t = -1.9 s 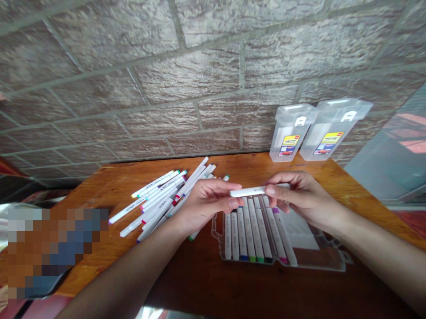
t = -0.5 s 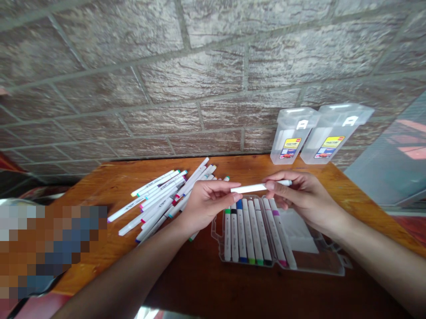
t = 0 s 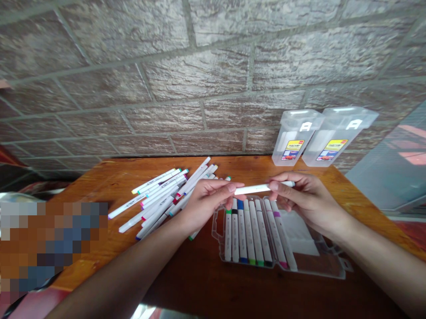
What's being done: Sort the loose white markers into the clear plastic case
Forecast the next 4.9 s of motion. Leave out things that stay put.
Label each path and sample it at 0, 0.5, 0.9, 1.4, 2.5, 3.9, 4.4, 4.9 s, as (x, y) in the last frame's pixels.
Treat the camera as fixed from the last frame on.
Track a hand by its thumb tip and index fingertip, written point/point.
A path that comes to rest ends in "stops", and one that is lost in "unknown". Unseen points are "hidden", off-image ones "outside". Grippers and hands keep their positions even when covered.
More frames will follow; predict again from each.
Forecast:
left hand: (237, 187)/(245, 184) (241, 195)/(245, 184) (240, 194)/(245, 184) (241, 194)/(245, 186) (240, 192)/(243, 189) (241, 197)/(245, 188) (247, 200)/(243, 195) (245, 197)/(244, 192)
right hand: (270, 185)/(269, 186) (271, 185)/(270, 186) (271, 185)/(270, 187) (270, 186)/(269, 189) (268, 188)/(266, 191) (268, 187)/(269, 196) (264, 194)/(265, 200) (266, 191)/(262, 192)

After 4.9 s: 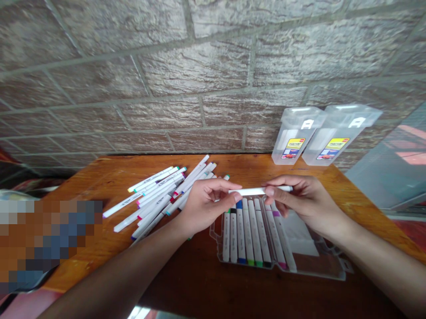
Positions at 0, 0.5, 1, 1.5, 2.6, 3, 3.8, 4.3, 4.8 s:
right hand: (266, 191)/(262, 191) (266, 191)/(268, 202) (267, 188)/(271, 202) (268, 188)/(267, 196) (266, 191)/(262, 192) (265, 192)/(266, 198) (267, 190)/(263, 191) (265, 193)/(261, 194) (263, 197)/(259, 196)

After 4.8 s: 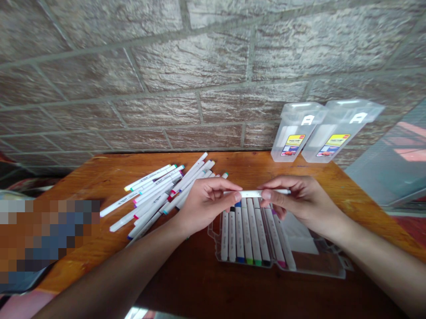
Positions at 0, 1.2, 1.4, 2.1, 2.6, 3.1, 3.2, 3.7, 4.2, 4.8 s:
white marker: (257, 193) (257, 206) (257, 206) (254, 196) (252, 189) (252, 188) (251, 188) (251, 188) (251, 185) (247, 178)
left hand: (245, 197)/(244, 193) (252, 210)/(254, 206) (251, 209)/(251, 205) (241, 190)/(240, 192) (230, 182)/(231, 184) (228, 179)/(229, 180) (227, 179)/(228, 180) (228, 179)/(229, 180) (228, 177)/(228, 178) (223, 178)/(233, 171)
right hand: (262, 195)/(258, 194) (252, 216)/(252, 210) (253, 217)/(252, 209) (260, 200)/(258, 199) (270, 191)/(261, 187) (276, 194)/(263, 183) (277, 195)/(263, 183) (281, 198)/(264, 184) (273, 197)/(261, 182) (273, 176)/(268, 180)

